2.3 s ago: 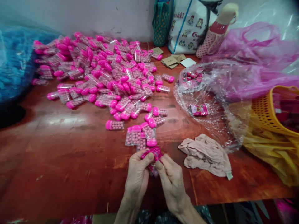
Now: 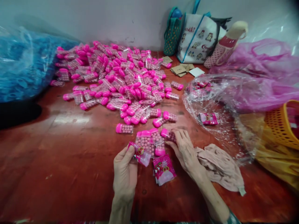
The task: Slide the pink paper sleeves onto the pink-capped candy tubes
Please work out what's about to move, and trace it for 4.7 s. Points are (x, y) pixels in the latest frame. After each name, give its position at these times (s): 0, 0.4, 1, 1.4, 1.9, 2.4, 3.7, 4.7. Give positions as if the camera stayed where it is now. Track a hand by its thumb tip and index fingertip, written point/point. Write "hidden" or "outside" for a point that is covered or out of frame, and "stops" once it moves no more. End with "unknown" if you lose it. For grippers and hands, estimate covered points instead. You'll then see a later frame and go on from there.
pink printed sleeve: (140, 154) (146, 155) (144, 155) (142, 153) (141, 150) (144, 152) (148, 141) (143, 146)
pink-capped candy tube: (169, 135) (171, 135) (171, 135) (170, 134) (164, 158) (161, 159) (162, 154) (166, 154)
left hand: (135, 147)/(133, 147) (143, 146)/(140, 146) (139, 147)/(137, 148) (136, 146)/(135, 146) (136, 145)/(133, 146) (139, 145)/(135, 143) (152, 145)/(158, 144) (152, 145)/(159, 140)

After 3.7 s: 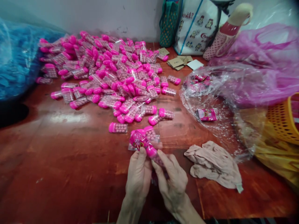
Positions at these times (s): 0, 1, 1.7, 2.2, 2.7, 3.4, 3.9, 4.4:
pink printed sleeve: (141, 141) (135, 147) (132, 149) (154, 156) (148, 165) (139, 154) (137, 152) (136, 151)
pink-capped candy tube: (156, 156) (160, 155) (173, 142) (174, 143) (174, 143) (175, 142) (170, 143) (160, 156)
left hand: (145, 146)/(152, 144) (145, 146)/(154, 140) (147, 149)/(153, 154) (155, 167)/(151, 148) (145, 157)/(146, 161) (132, 148)/(132, 147) (129, 146)/(129, 146) (129, 147)/(129, 146)
right hand: (159, 165)/(157, 152) (159, 160)/(160, 149) (173, 147)/(175, 138) (160, 153)/(164, 167) (152, 160)/(153, 170) (175, 146)/(174, 146) (169, 148)/(172, 144) (159, 164)/(164, 156)

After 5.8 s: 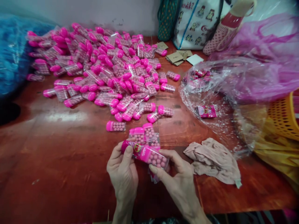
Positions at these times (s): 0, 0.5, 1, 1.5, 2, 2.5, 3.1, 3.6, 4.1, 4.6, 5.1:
pink printed sleeve: (136, 151) (134, 145) (133, 144) (136, 144) (142, 141) (160, 144) (161, 140) (164, 139) (171, 144) (179, 145) (173, 143)
pink-capped candy tube: (155, 159) (154, 157) (155, 156) (157, 153) (161, 157) (159, 163) (158, 156) (159, 158) (161, 155) (167, 158) (163, 156)
left hand: (131, 145)/(128, 142) (140, 147)/(146, 143) (143, 146)/(149, 143) (141, 146)/(154, 143) (153, 150)/(162, 145) (163, 163)/(164, 152) (164, 157)/(165, 153) (162, 154)/(158, 146) (164, 162)/(157, 144) (170, 164)/(160, 142) (167, 159)/(158, 142)
right hand: (154, 166)/(157, 156) (155, 164)/(158, 154) (156, 164)/(160, 153) (159, 161)/(160, 149) (157, 165)/(160, 157) (166, 150)/(157, 149) (161, 150)/(159, 152) (165, 149)/(161, 152) (162, 149)/(163, 151) (166, 147)/(168, 157) (163, 149)/(163, 156)

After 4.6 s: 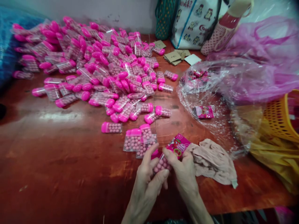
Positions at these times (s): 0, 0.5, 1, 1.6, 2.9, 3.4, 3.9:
pink printed sleeve: (177, 147) (171, 145) (167, 147) (147, 150) (152, 168) (143, 173) (144, 174)
pink-capped candy tube: (164, 162) (160, 159) (165, 161) (155, 171) (160, 184) (152, 187) (152, 186)
left hand: (168, 168)/(157, 145) (164, 163)/(155, 145) (157, 165)/(157, 154) (156, 163)/(159, 157) (157, 183)/(163, 178) (146, 174)/(161, 170) (151, 178)/(162, 167)
right hand: (164, 150)/(166, 159) (160, 152)/(160, 159) (159, 162)/(158, 166) (158, 197)/(156, 174) (163, 207)/(157, 185) (148, 201)/(152, 207) unknown

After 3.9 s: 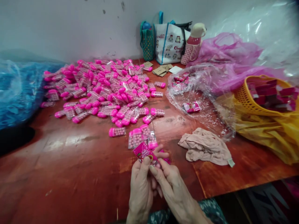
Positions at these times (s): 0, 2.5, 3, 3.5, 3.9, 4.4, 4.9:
pink printed sleeve: hidden (159, 159) (159, 159) (161, 158) (171, 152) (160, 159) (155, 164)
beige cloth rag: (206, 146) (205, 140) (201, 143) (206, 146) stops
left hand: (149, 155)/(158, 149) (202, 144)/(200, 136) (165, 157)/(169, 148) (156, 164)/(151, 155) (157, 165)/(150, 156) (162, 161)/(164, 159) (158, 163)/(155, 161)

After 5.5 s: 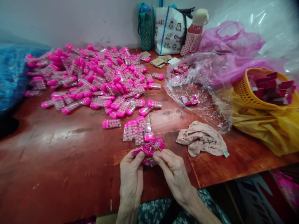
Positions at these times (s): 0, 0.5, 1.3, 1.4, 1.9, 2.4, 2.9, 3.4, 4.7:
pink printed sleeve: (145, 154) (146, 156) (146, 157) (147, 156) (148, 155) (146, 161) (128, 151) (128, 151) (127, 148)
pink-capped candy tube: (149, 132) (149, 132) (149, 132) (149, 132) (149, 132) (149, 132) (149, 133) (159, 126) (146, 153)
left hand: (145, 151)/(142, 151) (146, 152)/(139, 145) (142, 152)/(142, 154) (138, 150)/(138, 152) (142, 150)/(142, 153) (138, 155)/(141, 157) (116, 147)/(117, 147) (116, 148)/(116, 148) (130, 149)/(126, 143)
right hand: (156, 157)/(151, 163) (153, 157)/(149, 162) (156, 154)/(151, 154) (159, 151)/(155, 148) (155, 157)/(153, 152) (153, 156)/(146, 156) (152, 133)/(141, 130) (158, 134)/(157, 128) (143, 158)/(146, 147)

